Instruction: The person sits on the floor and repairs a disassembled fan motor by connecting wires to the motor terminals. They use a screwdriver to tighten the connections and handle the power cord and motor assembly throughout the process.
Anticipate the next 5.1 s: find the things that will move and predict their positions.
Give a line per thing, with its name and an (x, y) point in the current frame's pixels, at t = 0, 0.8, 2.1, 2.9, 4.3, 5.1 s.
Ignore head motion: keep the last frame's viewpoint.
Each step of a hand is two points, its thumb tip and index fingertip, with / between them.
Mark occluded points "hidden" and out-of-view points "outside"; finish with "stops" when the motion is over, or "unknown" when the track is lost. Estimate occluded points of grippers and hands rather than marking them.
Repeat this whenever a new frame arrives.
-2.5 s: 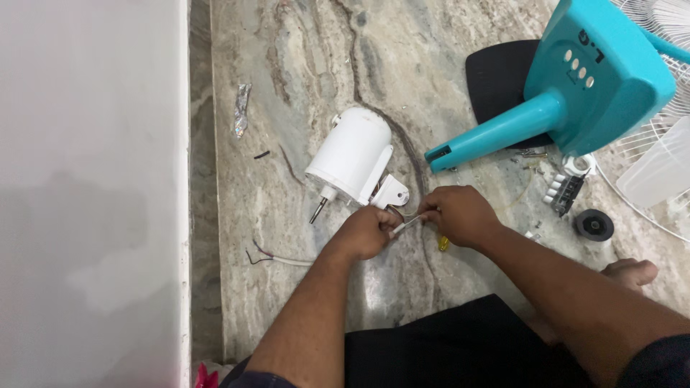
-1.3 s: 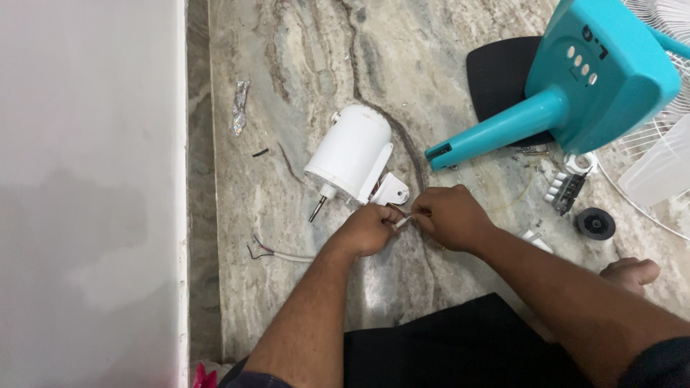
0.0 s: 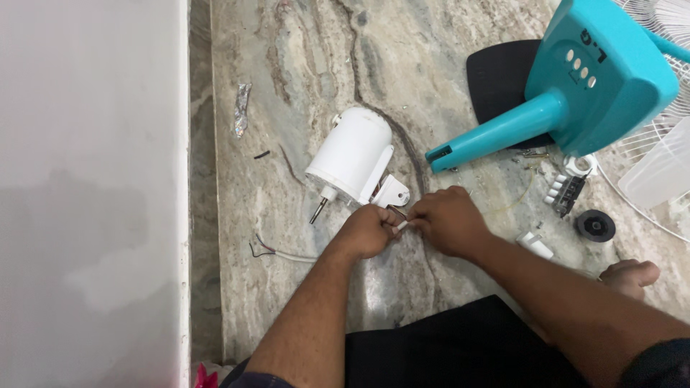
right hand: (412, 226)/(414, 224) (423, 217)/(425, 214) (411, 227)/(413, 221) (425, 219)/(427, 214) (412, 224)/(410, 213) (414, 221)/(416, 217)

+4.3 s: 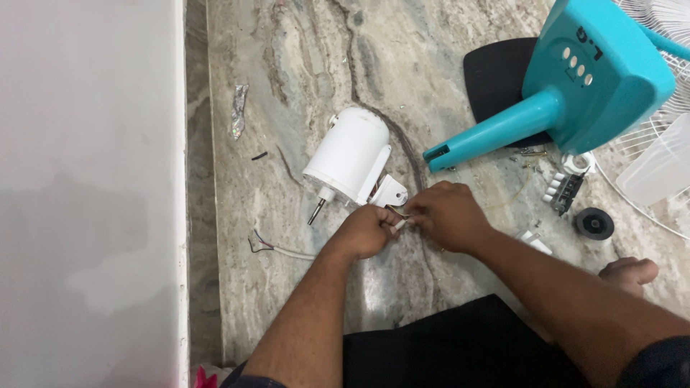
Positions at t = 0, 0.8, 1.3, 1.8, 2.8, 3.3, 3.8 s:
white power cord with stripped wire ends: (309, 257) (310, 256) (310, 256) (311, 256) (311, 256) (308, 262) (306, 271)
right hand: (412, 223)/(409, 212) (414, 220)/(415, 216) (416, 223)/(413, 221) (422, 222)/(415, 224) (413, 222)/(412, 222) (423, 204)/(437, 220) (415, 220)/(415, 227)

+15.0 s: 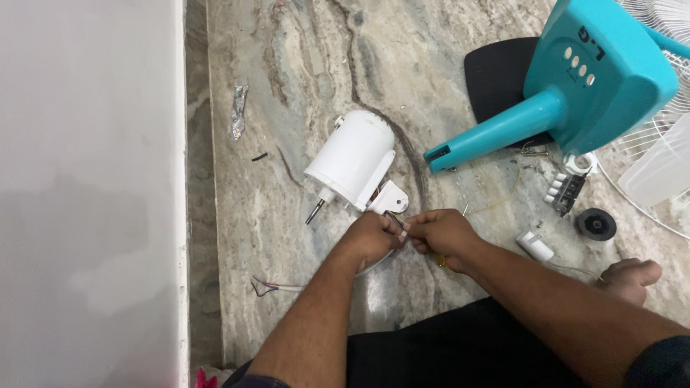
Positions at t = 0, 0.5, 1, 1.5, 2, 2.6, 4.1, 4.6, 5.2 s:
white power cord with stripped wire ends: (299, 288) (309, 277) (308, 277) (311, 277) (310, 276) (306, 283) (306, 282) (307, 282) (306, 288)

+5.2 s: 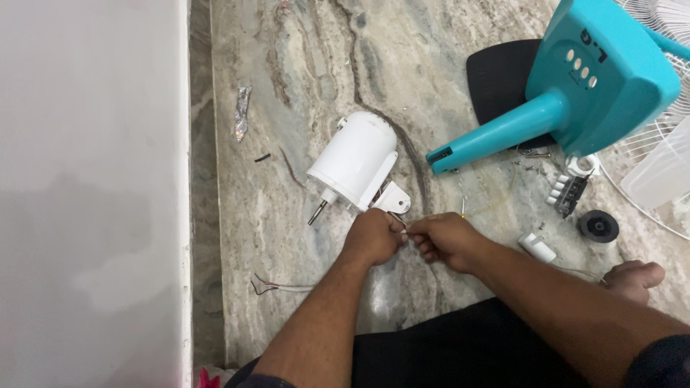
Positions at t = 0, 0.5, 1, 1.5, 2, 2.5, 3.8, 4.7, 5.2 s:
white power cord with stripped wire ends: (307, 288) (308, 289) (311, 284) (314, 284) (320, 275) (345, 276) (336, 268) (335, 265) (318, 275)
left hand: (405, 239)/(399, 235) (405, 242)/(399, 239) (406, 244)/(400, 236) (407, 247)/(397, 242) (396, 243)/(395, 239) (363, 245)/(367, 240) (278, 292)/(274, 289) (305, 261)/(292, 236) (400, 265)/(378, 245)
right hand: (410, 227)/(415, 235) (413, 228)/(412, 235) (410, 227)/(410, 235) (408, 227)/(413, 234) (407, 224)/(417, 233) (408, 223)/(406, 232) (414, 218)/(419, 213) (453, 172)/(450, 178) (530, 159)/(515, 172)

